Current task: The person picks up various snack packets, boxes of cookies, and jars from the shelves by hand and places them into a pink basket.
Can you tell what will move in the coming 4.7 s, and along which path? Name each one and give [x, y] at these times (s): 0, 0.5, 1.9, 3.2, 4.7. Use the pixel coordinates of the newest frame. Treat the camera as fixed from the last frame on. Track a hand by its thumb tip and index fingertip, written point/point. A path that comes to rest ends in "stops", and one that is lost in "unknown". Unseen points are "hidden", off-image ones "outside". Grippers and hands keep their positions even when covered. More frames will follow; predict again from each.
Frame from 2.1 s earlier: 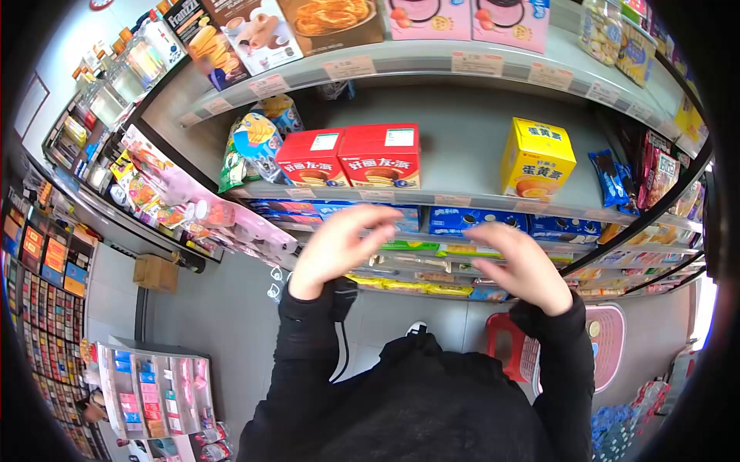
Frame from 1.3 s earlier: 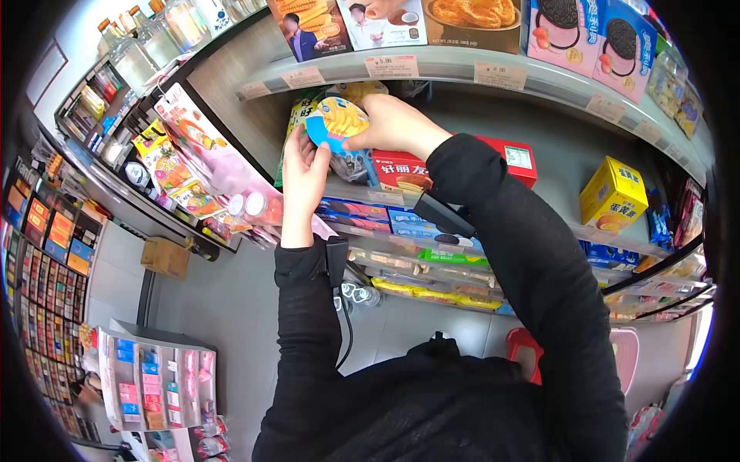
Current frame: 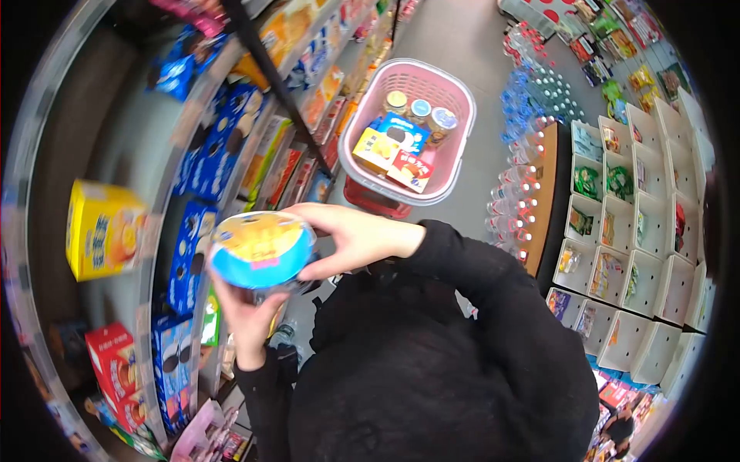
blue snack cup with yellow and blue lid: [262, 254] [440, 106] [426, 145] hidden [429, 137]
green and yellow snack bag: [129, 440] [129, 440] [129, 440] [126, 445] [341, 199]
left hand: [292, 298]/[218, 246] [435, 139]/[415, 103] [386, 168]/[386, 152] [147, 459]/[134, 455] [345, 212]/[320, 188]
right hand: [308, 279]/[275, 221] [449, 107]/[445, 104] [437, 140]/[437, 138] [148, 457]/[153, 448] [369, 234]/[359, 201]

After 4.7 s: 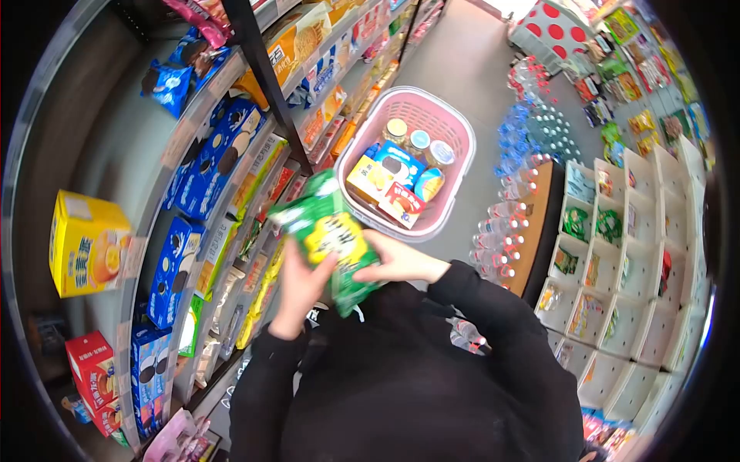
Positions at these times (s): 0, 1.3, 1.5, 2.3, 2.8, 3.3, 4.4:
green and yellow snack bag: [332, 240] [393, 148] stops
yellow and white biscuit pack with lime edge: hidden [252, 184] [252, 184] [259, 186] [250, 190] [266, 188] [388, 185]
left hand: [335, 254]/[311, 225] [286, 265]/[280, 249] [260, 273]/[252, 257] [249, 210]/[244, 215] [239, 214]/[236, 213] [245, 227]/[249, 232] [369, 178]/[361, 175]
right hand: [357, 279]/[350, 241] [338, 167]/[330, 137] [290, 186]/[284, 157] [261, 157]/[259, 147] [267, 165]/[275, 150] [292, 168]/[296, 160] [419, 212]/[419, 206]

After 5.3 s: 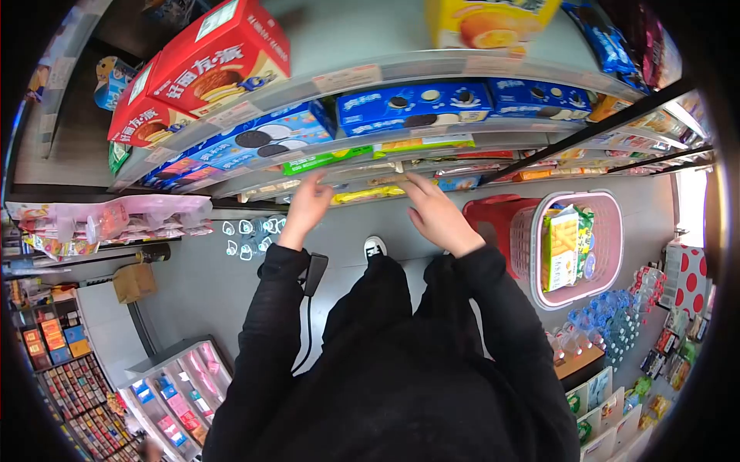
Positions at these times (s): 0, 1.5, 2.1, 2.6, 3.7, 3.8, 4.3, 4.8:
green and cream cracker pack: [328, 159] [391, 215] [603, 244] [590, 240] stops
red cracker packet: hidden hidden hidden hidden hidden hidden [262, 185] [423, 239]
left hand: [335, 192]/[329, 174] [330, 226]/[331, 218] [598, 228]/[601, 214] [593, 228]/[585, 207] [243, 173]/[238, 167] [235, 166]/[234, 160] [235, 173]/[239, 168] [382, 233]/[384, 202]
right hand: [412, 211]/[406, 186] [429, 244]/[441, 217] [594, 282]/[599, 279] [585, 273]/[585, 271] [276, 186]/[281, 159] [263, 182]/[272, 163] [264, 175]/[272, 163] [448, 247]/[451, 232]

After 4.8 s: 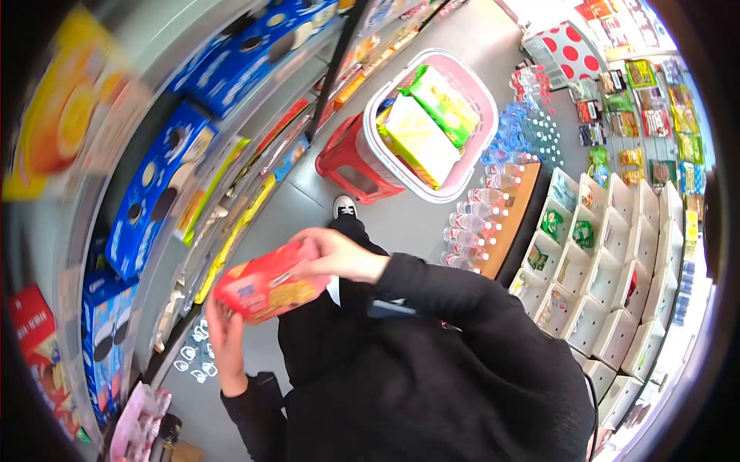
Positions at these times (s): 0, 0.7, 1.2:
red cracker packet: [272, 283] [452, 124] [473, 77]
left hand: [238, 314]/[217, 284] [450, 109]/[430, 94] [470, 61]/[460, 57]
right hand: [295, 274]/[290, 249] [470, 137]/[469, 136] [484, 94]/[490, 87]

